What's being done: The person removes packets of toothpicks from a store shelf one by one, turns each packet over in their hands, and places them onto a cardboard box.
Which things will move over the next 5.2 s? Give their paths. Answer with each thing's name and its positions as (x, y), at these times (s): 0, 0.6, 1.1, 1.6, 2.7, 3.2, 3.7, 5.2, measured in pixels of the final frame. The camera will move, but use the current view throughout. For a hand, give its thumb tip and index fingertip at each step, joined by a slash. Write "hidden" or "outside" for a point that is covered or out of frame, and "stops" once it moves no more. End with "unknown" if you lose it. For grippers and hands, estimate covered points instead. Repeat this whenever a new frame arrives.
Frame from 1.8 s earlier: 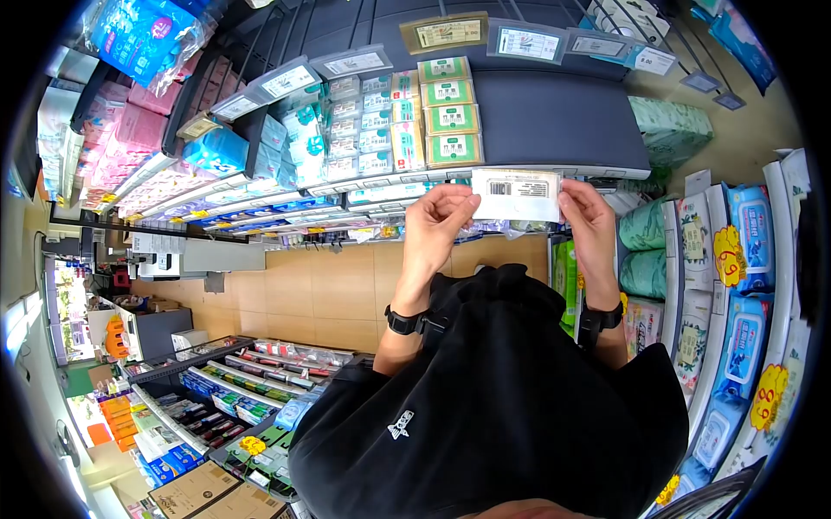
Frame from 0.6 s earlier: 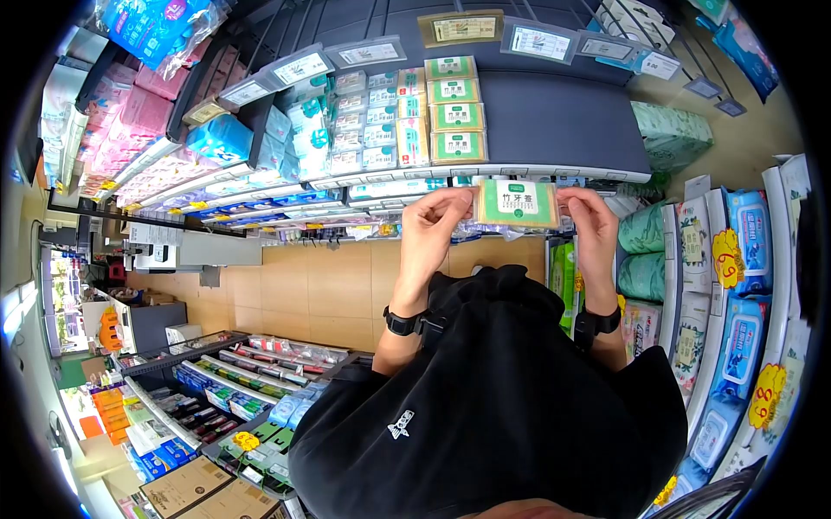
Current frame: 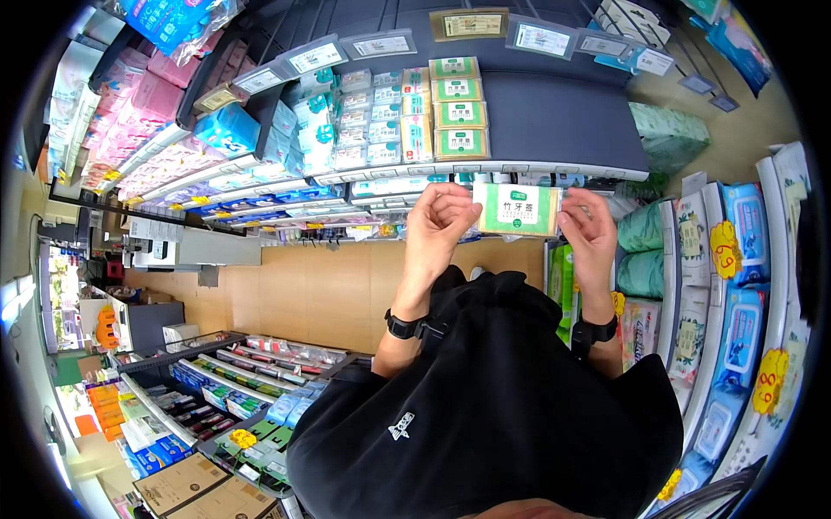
green and white toothpick packet: (517, 209) (496, 310) (509, 425) (554, 491) (581, 486) stops
left hand: (477, 209)/(467, 197) (449, 315)/(442, 300) (479, 422)/(478, 410) (547, 485)/(551, 479) (579, 485)/(584, 478) (581, 485)/(589, 475) (581, 489)/(596, 480) (577, 482)/(593, 483)
right hand: (562, 217)/(568, 193) (541, 328)/(556, 305) (537, 450)/(556, 437) (556, 511)/(572, 507) (571, 497)/(579, 494) (574, 491)/(582, 489) stops

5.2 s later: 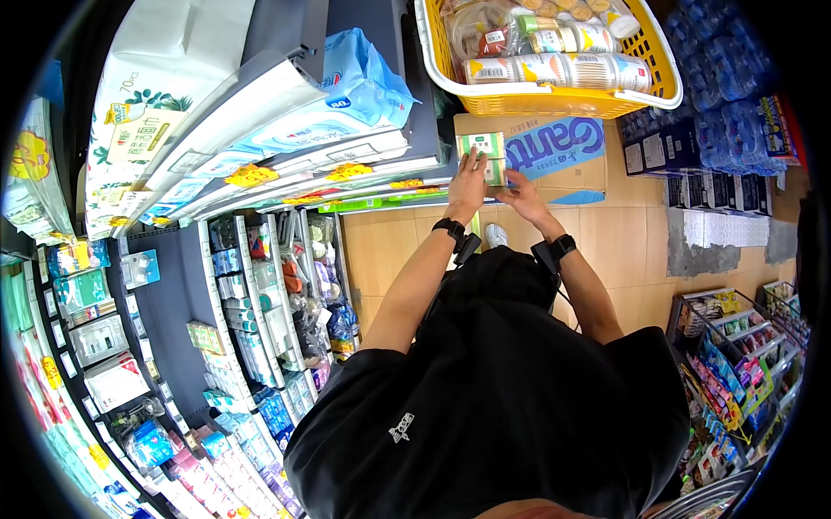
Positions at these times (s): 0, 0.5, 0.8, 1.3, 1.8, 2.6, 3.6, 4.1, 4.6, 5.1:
left hand: (482, 184)/(483, 154) (484, 185)/(482, 155) (475, 193)/(466, 168) (376, 252)/(364, 232) (295, 378)/(274, 375) (268, 413)/(263, 409) (214, 373)/(215, 374) (213, 354)/(215, 360) stops
right hand: (497, 196)/(504, 171) (498, 197)/(506, 173) (501, 198)/(505, 176) (421, 245)/(406, 221) (307, 349)/(289, 337) (268, 409)/(256, 398) (202, 351)/(198, 347) (207, 338)/(206, 333) stops

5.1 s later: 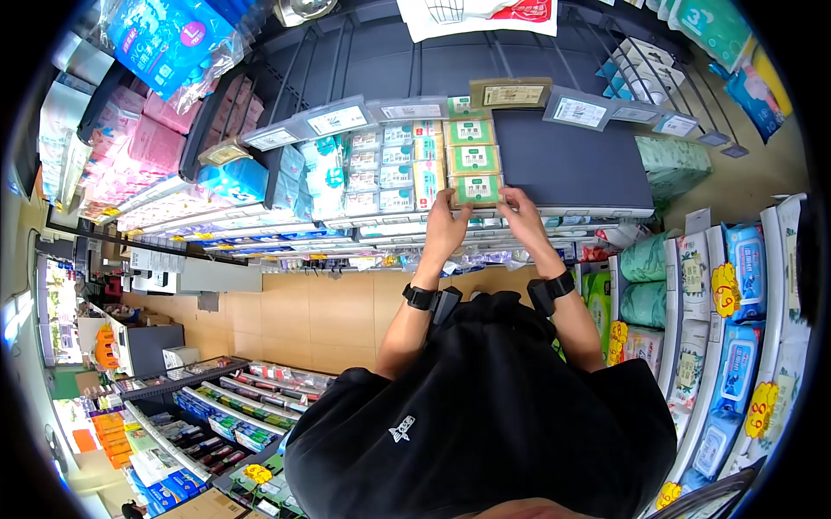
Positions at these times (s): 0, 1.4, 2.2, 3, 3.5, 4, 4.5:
green and white toothpick packet: (476, 189) (518, 216) (529, 238) (519, 237) (532, 224) (527, 230) (525, 235)
left hand: (468, 205)/(451, 190) (482, 225)/(470, 212) (532, 255)/(513, 212) (541, 249)/(494, 210) (506, 235)/(490, 208) (496, 241)/(492, 212) (491, 224)/(486, 223)
right hand: (500, 204)/(502, 191) (556, 236)/(561, 215) (532, 263)/(543, 227) (538, 268)/(545, 234) (570, 241)/(572, 224) (567, 242)/(569, 228) (564, 247)/(567, 233)

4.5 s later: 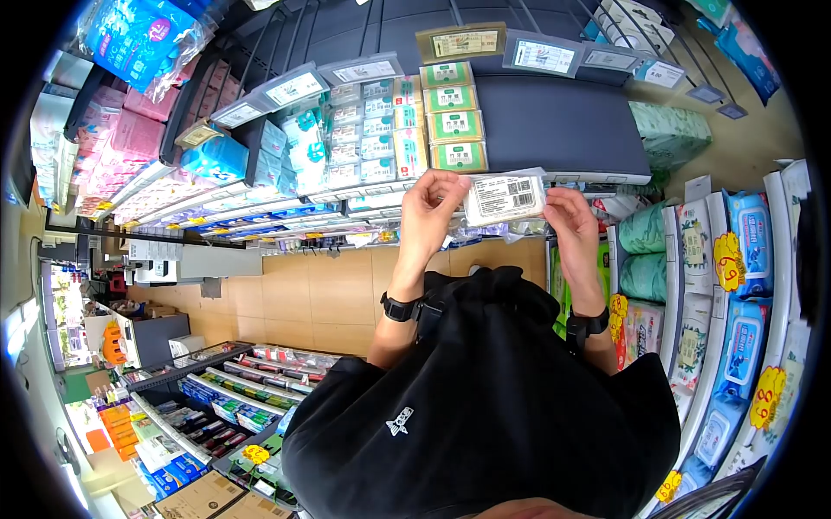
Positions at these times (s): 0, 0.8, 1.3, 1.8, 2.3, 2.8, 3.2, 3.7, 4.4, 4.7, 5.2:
green and white toothpick packet: (505, 197) (499, 198) (497, 196) (498, 196) (511, 223) (506, 245) (506, 204) (515, 205) stops
left hand: (465, 185)/(461, 185) (452, 180)/(452, 200) (451, 179)/(450, 199) (452, 178)/(453, 195) (491, 205)/(493, 205) (503, 220)/(498, 221) (474, 197)/(470, 193) (480, 208)/(478, 208) (477, 203)/(478, 207) (476, 204)/(476, 205) (472, 205)/(479, 200)
right hand: (547, 208)/(549, 193) (546, 214)/(551, 192) (544, 212)/(550, 190) (545, 211)/(549, 189) (551, 207)/(552, 185) (538, 219)/(529, 208) (547, 218)/(546, 198) (556, 211)/(557, 197) stops

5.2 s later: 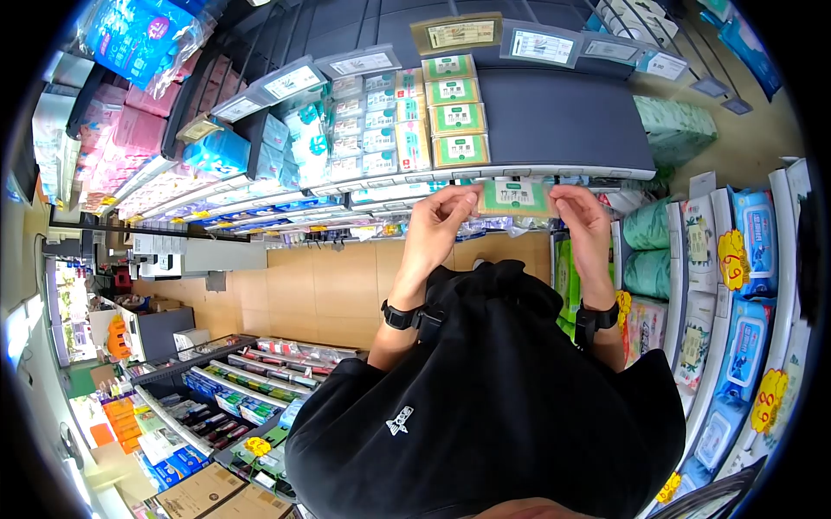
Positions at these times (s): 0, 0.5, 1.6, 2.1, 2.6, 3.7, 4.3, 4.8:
green and white toothpick packet: (514, 197) (513, 215) (518, 405) (551, 466) (562, 509) (586, 498) (592, 489) (594, 493)
left hand: (472, 197)/(480, 192) (474, 223)/(469, 207) (482, 404)/(483, 397) (535, 460)/(538, 454) (562, 502)/(565, 499) (589, 492)/(593, 487) (592, 490)/(600, 482) (593, 490)/(601, 484)
right hand: (559, 203)/(556, 190) (554, 232)/(564, 203) (539, 431)/(558, 416) (552, 488)/(568, 482) outside (580, 513)/(584, 509) (586, 500)/(588, 496) (584, 501)/(589, 499)

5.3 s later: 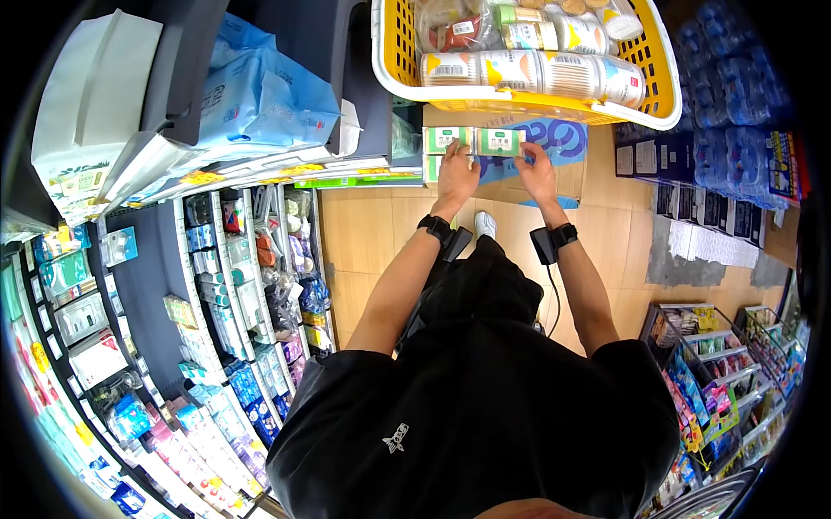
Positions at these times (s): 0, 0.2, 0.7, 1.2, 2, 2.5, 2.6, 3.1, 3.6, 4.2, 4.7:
left hand: (474, 163)/(466, 147) (477, 162)/(470, 147) (410, 230)/(412, 210) (262, 332)/(259, 315) (228, 410)/(224, 403) (231, 414)/(228, 408) (231, 414)/(229, 409) (217, 400)/(216, 394) (186, 365)/(185, 360) (178, 327)/(177, 328) (185, 315)/(179, 319)
right hand: (518, 158)/(524, 144) (518, 158)/(521, 144) (455, 233)/(440, 204) (299, 328)/(275, 298) (220, 397)/(208, 385) (215, 401)/(206, 392) (215, 400)/(206, 391) (203, 377)/(197, 370) (175, 344)/(171, 340) (166, 319)/(164, 318) (173, 310)/(172, 309)

